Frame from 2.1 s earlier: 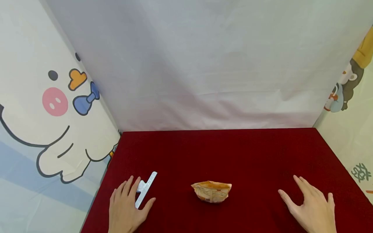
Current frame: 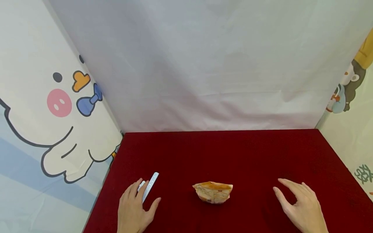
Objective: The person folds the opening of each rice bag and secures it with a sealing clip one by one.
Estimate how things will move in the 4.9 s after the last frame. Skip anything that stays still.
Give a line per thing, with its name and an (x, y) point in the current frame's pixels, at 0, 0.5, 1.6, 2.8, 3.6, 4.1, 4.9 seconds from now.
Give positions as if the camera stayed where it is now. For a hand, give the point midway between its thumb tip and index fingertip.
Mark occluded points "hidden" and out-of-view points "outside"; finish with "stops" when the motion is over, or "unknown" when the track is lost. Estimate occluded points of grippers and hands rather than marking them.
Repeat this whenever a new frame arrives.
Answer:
left hand: (153, 186) (155, 186) (159, 186) (161, 187) (163, 187) (168, 188) (175, 190)
right hand: (268, 180) (264, 182) (259, 182) (252, 182) (249, 182) (250, 181) (246, 182)

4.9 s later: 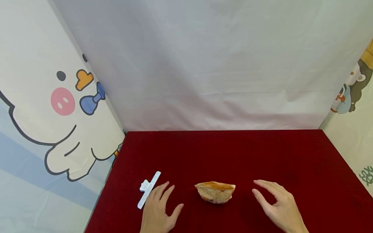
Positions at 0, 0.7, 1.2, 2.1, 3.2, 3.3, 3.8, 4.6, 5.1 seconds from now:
left hand: (177, 190) (179, 190) (180, 190) (181, 190) (181, 189) (182, 189) (184, 188) (188, 188) (192, 187)
right hand: (248, 183) (246, 183) (243, 183) (240, 183) (234, 181) (233, 181) (231, 182) (227, 181) (225, 182)

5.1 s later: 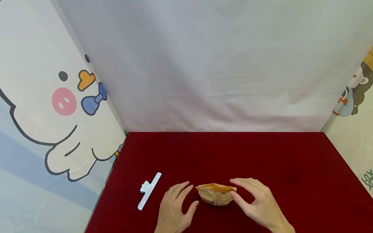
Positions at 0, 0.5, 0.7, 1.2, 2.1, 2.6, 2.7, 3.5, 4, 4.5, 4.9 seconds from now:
left hand: (193, 189) (198, 188) (199, 187) (199, 184) (202, 183) (204, 184) (203, 183) (207, 184) (206, 185) stops
right hand: (226, 184) (221, 184) (218, 185) (214, 184) (208, 183) (209, 184) (209, 184) (210, 186) (207, 187) (209, 188) (210, 186)

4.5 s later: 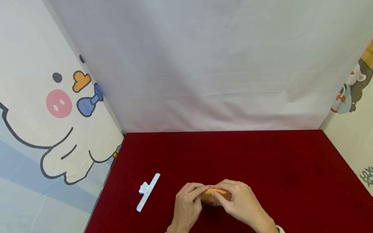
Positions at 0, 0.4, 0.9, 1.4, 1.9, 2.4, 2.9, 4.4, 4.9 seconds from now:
left hand: (201, 184) (203, 186) (206, 186) (206, 187) (208, 188) (206, 187) (205, 186) (198, 187) (202, 188)
right hand: (208, 188) (209, 187) (209, 187) (208, 190) (209, 191) (210, 190) (208, 189) (217, 187) (218, 188)

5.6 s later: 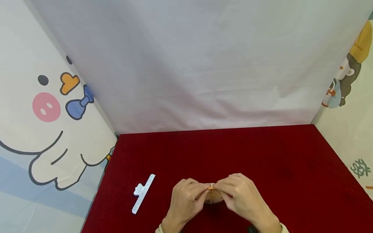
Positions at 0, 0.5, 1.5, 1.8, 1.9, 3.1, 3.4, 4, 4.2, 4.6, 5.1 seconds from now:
left hand: (207, 183) (208, 183) (201, 182) (196, 185) (194, 186) (187, 187) stops

